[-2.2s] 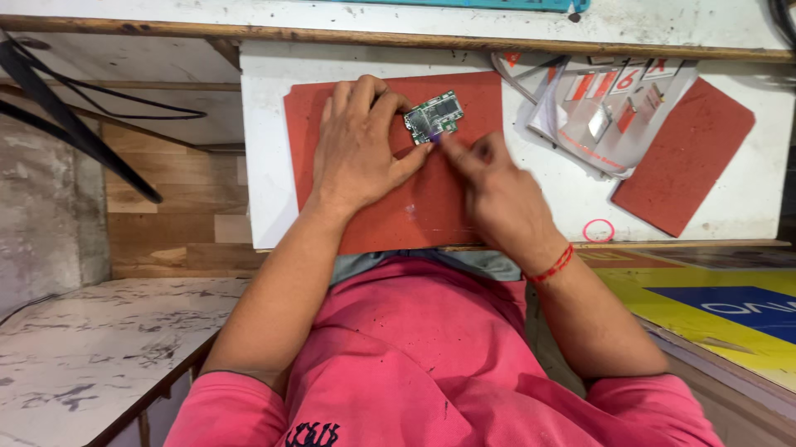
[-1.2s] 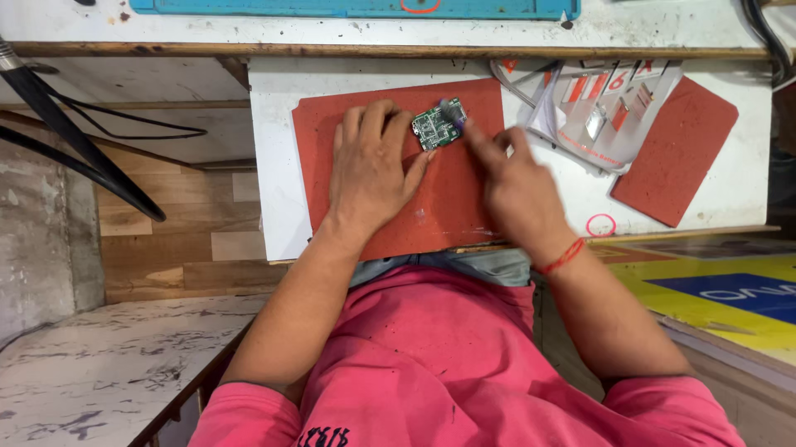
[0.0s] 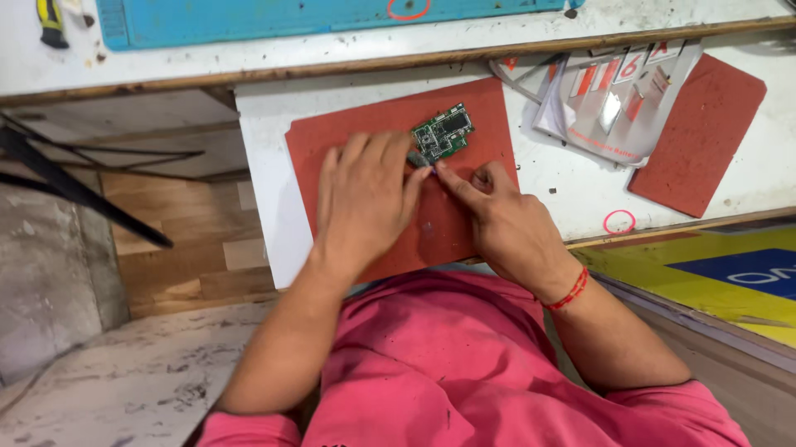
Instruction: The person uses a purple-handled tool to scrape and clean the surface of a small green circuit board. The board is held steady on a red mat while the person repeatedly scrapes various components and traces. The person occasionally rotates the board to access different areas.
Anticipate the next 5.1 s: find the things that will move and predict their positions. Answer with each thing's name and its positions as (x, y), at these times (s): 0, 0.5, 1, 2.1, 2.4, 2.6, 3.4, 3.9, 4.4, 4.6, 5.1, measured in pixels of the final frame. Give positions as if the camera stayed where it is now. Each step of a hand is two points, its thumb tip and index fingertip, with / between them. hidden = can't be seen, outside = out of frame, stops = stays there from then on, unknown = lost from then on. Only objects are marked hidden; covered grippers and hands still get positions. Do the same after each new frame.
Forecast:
small green circuit board: (443, 133) (447, 127) (419, 153) (423, 153) (420, 155) (420, 155) stops
purple-handled toothbrush: (432, 165) (480, 126) (432, 153) (436, 170) (440, 142) (429, 176) (442, 139) (443, 140) (437, 152) (442, 136) (435, 156)
left hand: (424, 174)/(409, 142) (452, 171)/(412, 130) (421, 188)/(388, 157) (421, 188)/(392, 158) (421, 191)/(388, 158) (417, 190)/(389, 155) (425, 190)/(396, 157) (423, 188)/(395, 155) (421, 185)/(392, 148) stops
right hand: (482, 210)/(443, 168) (511, 174)/(489, 127) (471, 191)/(440, 154) (481, 209)/(445, 172) (483, 181)/(449, 143) (475, 211)/(436, 176) (487, 181)/(453, 140) (487, 178)/(454, 140) (484, 179)/(439, 150) (494, 162)/(450, 131) (490, 191)/(443, 154)

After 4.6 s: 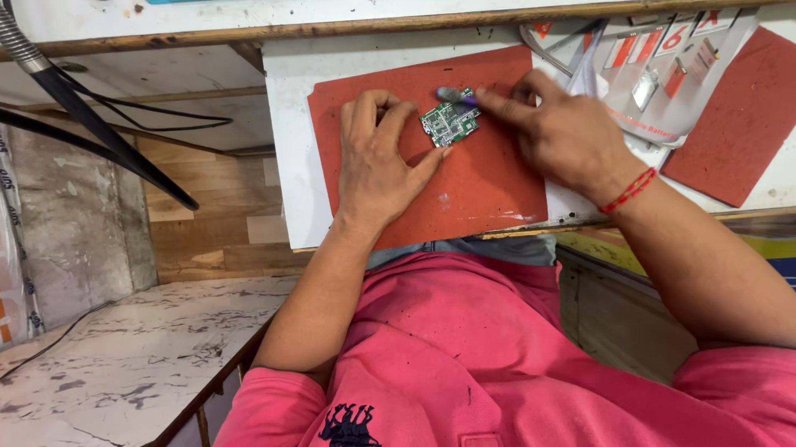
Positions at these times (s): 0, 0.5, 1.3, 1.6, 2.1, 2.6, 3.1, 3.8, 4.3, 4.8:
small green circuit board: (451, 119) (452, 115) (466, 106) (448, 119) (429, 125) (429, 121) (422, 117) (417, 122) (423, 121) (414, 108)
purple-handled toothbrush: (470, 101) (462, 122) (422, 159) (405, 161) (401, 157) (410, 144) (395, 154) (394, 125) (401, 135) (415, 151)
left hand: (444, 153)/(414, 110) (445, 152)/(417, 110) (423, 142)/(451, 161) (403, 181)/(406, 142) (393, 192)/(397, 165) (395, 182)/(396, 145) (395, 182)/(387, 152) (393, 178)/(383, 133) (399, 184)/(393, 146) (397, 194)/(404, 154)
right hand: (525, 128)/(479, 95) (520, 158)/(471, 120) (458, 130)/(439, 79) (463, 136)/(438, 100) (443, 151)/(437, 96) (446, 143)/(445, 101) (453, 124)/(444, 93) (448, 127)/(443, 98) (452, 126)/(449, 96) (444, 117)/(444, 84)

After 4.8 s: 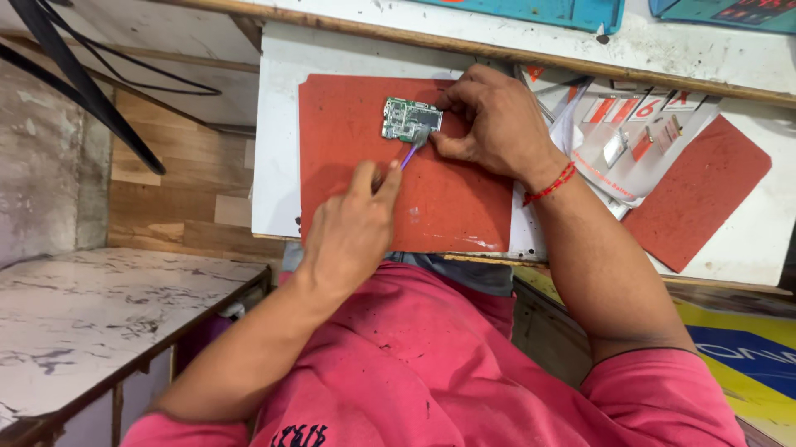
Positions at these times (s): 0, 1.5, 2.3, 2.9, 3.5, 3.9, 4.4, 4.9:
small green circuit board: (412, 120) (411, 124) (412, 121) (412, 127) (392, 130) (392, 130) (400, 127) (406, 125)
purple-handled toothbrush: (404, 163) (411, 157) (406, 159) (388, 153) (403, 145) (475, 158) (442, 121) (423, 123)
left hand: (379, 201)/(393, 163) (381, 199)/(393, 153) (378, 183)/(388, 152) (368, 179)/(380, 153) (395, 164)/(389, 153) (393, 151)/(389, 94) (406, 166)/(378, 122) (400, 162)/(382, 122)
right hand: (437, 135)/(443, 104) (441, 136)/(441, 102) (442, 137)/(441, 104) (443, 141)/(440, 111) (421, 154)/(421, 135) (479, 150)/(456, 139) (457, 155)/(438, 110) (449, 172)/(424, 120)

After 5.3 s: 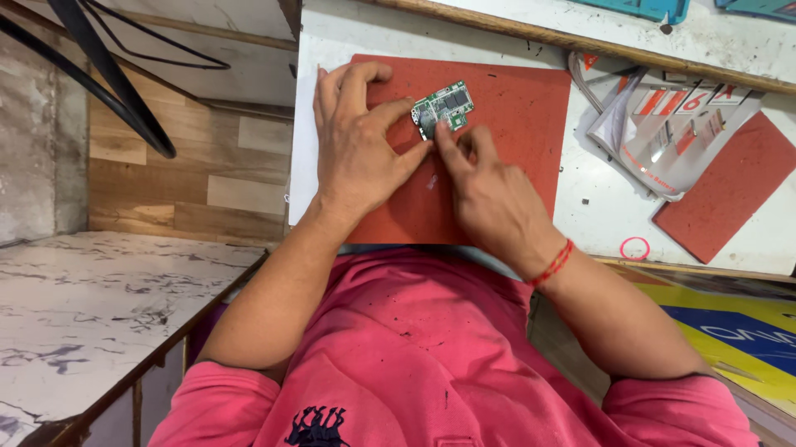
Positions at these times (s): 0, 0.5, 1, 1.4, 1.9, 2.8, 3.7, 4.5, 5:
small green circuit board: (443, 110) (433, 110) (439, 117) (439, 112) (444, 117) (442, 108) (439, 107) (437, 109) (433, 95)
purple-handled toothbrush: (432, 127) (411, 113) (457, 99) (456, 131) (435, 127) (488, 138) (477, 140) (451, 155) (485, 134)
left hand: (426, 146)/(410, 107) (417, 152)/(403, 90) (420, 151)/(408, 110) (422, 149)/(408, 108) (422, 150)/(407, 113) (422, 147)/(404, 106) (425, 149)/(404, 111) (423, 140)/(401, 101) (417, 141)/(398, 104)
right hand: (466, 169)/(441, 115) (446, 150)/(428, 97) (479, 155)/(459, 108) (485, 175)/(463, 120) (470, 176)/(448, 127) (500, 171)/(496, 146) (498, 192)/(478, 157) (489, 183)/(462, 145) (500, 178)/(485, 143)

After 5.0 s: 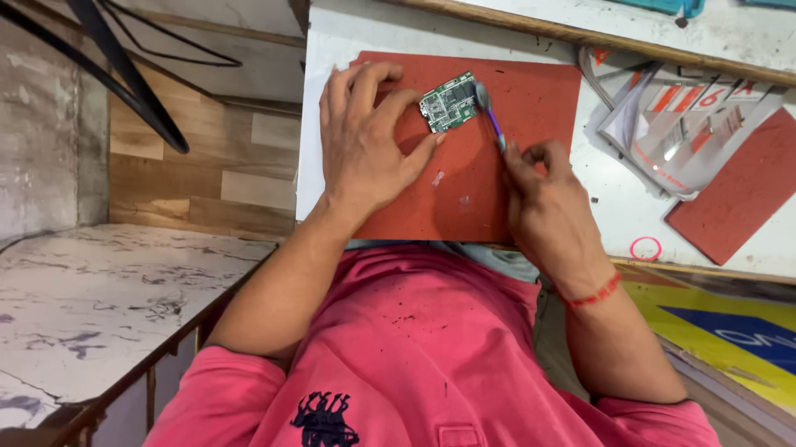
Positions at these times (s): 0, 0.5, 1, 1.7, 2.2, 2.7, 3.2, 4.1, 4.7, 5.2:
purple-handled toothbrush: (501, 140) (493, 143) (464, 155) (471, 140) (468, 146) (463, 138) (483, 146) (494, 144) (482, 140) (474, 154)
left hand: (432, 147)/(415, 110) (438, 144)/(418, 106) (434, 142)/(414, 104) (434, 142)/(412, 96) (439, 142)/(413, 84) (444, 143)/(422, 99) stops
right hand: (516, 185)/(501, 150) (513, 173)/(502, 139) (504, 182)/(477, 147) (508, 181)/(479, 144) (507, 182)/(483, 143) (502, 169)/(479, 133) (516, 182)/(496, 142) (519, 181)/(504, 144) (518, 176)/(501, 133) (504, 183)/(485, 148)

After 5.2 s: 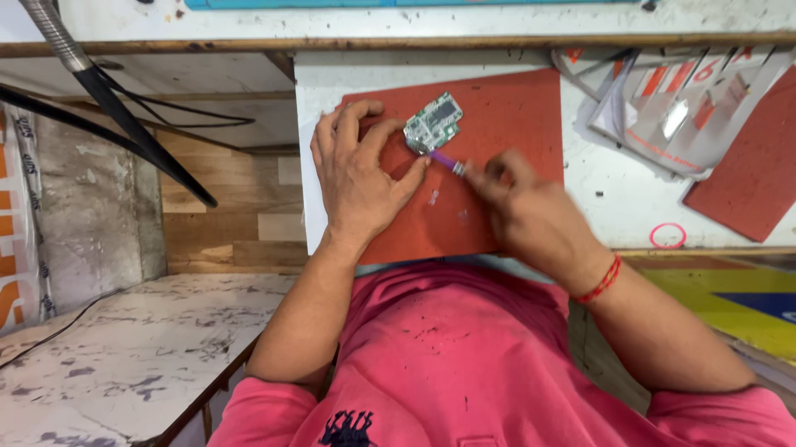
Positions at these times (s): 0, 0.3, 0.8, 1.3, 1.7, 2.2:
purple-handled toothbrush: (458, 168) (482, 133) (467, 135) (459, 158) (451, 172) (473, 138)
right hand: (491, 190)/(467, 160) (503, 180)/(475, 143) (494, 168)/(474, 136) (499, 180)/(470, 148) (489, 189)/(461, 157) (497, 184)/(481, 136)

